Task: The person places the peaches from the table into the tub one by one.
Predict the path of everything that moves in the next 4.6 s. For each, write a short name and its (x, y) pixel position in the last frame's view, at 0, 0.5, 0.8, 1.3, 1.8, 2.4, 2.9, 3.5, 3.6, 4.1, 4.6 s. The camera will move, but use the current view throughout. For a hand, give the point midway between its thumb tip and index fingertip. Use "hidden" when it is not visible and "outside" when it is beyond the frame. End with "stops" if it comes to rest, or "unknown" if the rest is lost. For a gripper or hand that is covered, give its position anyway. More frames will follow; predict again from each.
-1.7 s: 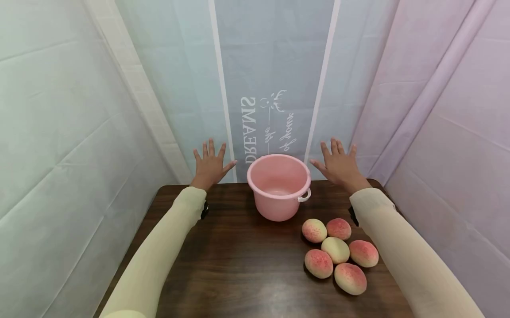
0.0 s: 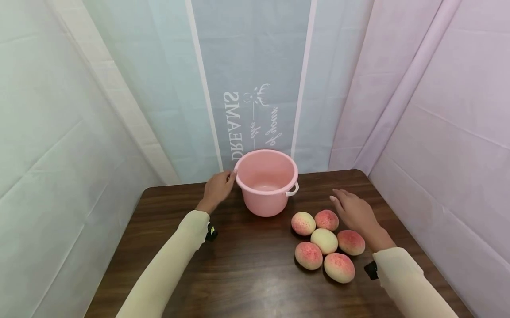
pink plastic tub: (266, 181) (266, 181) (266, 181) (266, 181) (264, 185) (265, 195) (264, 201) stops
red and yellow peach: (351, 242) (351, 242) (351, 242) (351, 242) (351, 242) (351, 242) (349, 241) (353, 227) (353, 224) (349, 206) (337, 195)
left hand: (237, 179) (237, 181) (240, 182) (243, 185) (243, 190) (241, 203) (239, 210) stops
right hand: (338, 195) (351, 214) (358, 225) (363, 237) (359, 243) (356, 242) (355, 243) (361, 229) (361, 225) (356, 207) (345, 195)

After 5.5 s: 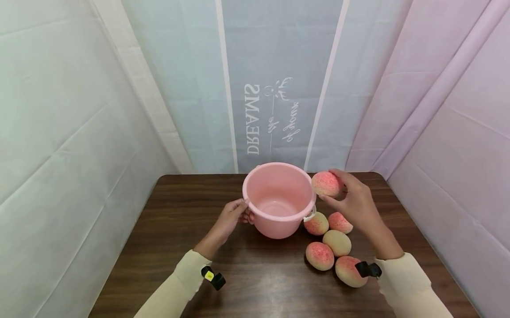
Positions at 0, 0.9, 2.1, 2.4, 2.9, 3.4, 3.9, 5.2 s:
red and yellow peach: (326, 185) (294, 192) (288, 211) stops
right hand: (332, 185) (299, 192) (307, 190) (313, 189) (325, 191) (338, 196) (347, 203) (353, 215)

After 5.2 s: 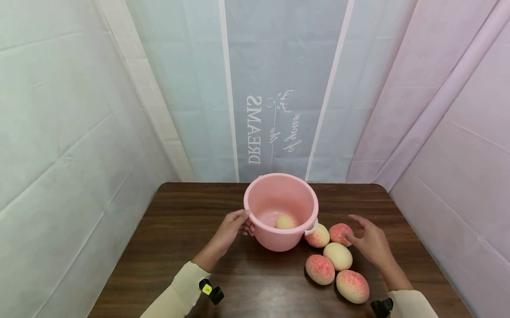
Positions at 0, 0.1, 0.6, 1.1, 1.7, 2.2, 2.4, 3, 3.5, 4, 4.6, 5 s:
red and yellow peach: (341, 235) (341, 235) (341, 235) (341, 234) (341, 235) (341, 233) (342, 231) (342, 222) (342, 214) (342, 205) (338, 194) (330, 188)
right hand: (353, 227) (353, 228) (349, 231) (346, 232) (346, 232) (347, 231) (348, 228) (348, 219) (349, 210) (348, 202) (345, 190) (337, 186)

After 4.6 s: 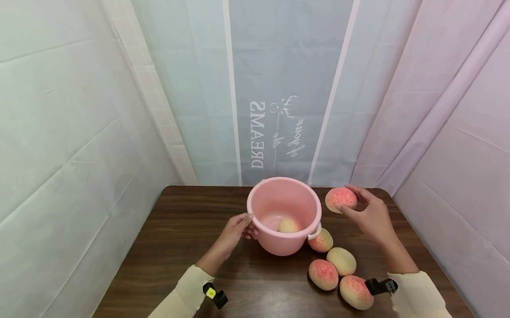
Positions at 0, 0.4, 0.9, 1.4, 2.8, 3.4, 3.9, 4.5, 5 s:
red and yellow peach: (341, 201) (333, 195) (321, 193) (311, 193) (267, 219) stops
right hand: (348, 197) (340, 192) (326, 190) (315, 191) (308, 198) (321, 199) (330, 204) (339, 217) (338, 228)

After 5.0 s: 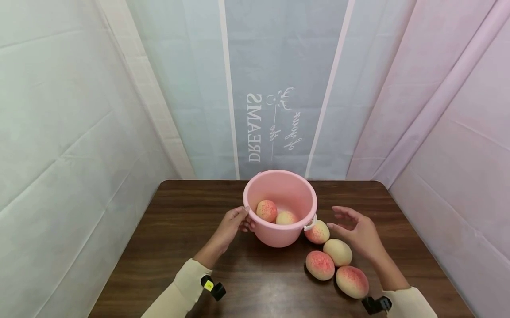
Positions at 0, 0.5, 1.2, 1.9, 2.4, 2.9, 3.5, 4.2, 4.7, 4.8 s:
pale yellow peach: (337, 253) (337, 253) (337, 253) (337, 253) (337, 252) (337, 252) (344, 243) (347, 230) (347, 222) (347, 219)
right hand: (336, 219) (338, 230) (341, 238) (340, 246) (339, 248) (340, 249) (347, 238) (351, 224) (352, 217) (352, 214)

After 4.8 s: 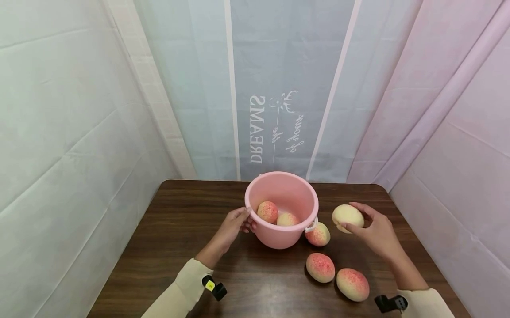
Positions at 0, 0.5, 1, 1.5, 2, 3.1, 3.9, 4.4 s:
pale yellow peach: (348, 219) (346, 208) (341, 199) (333, 195) (323, 192) (304, 191) (300, 191) (273, 210)
right hand: (352, 215) (350, 204) (346, 195) (339, 191) (328, 189) (307, 188) (302, 188) (308, 187)

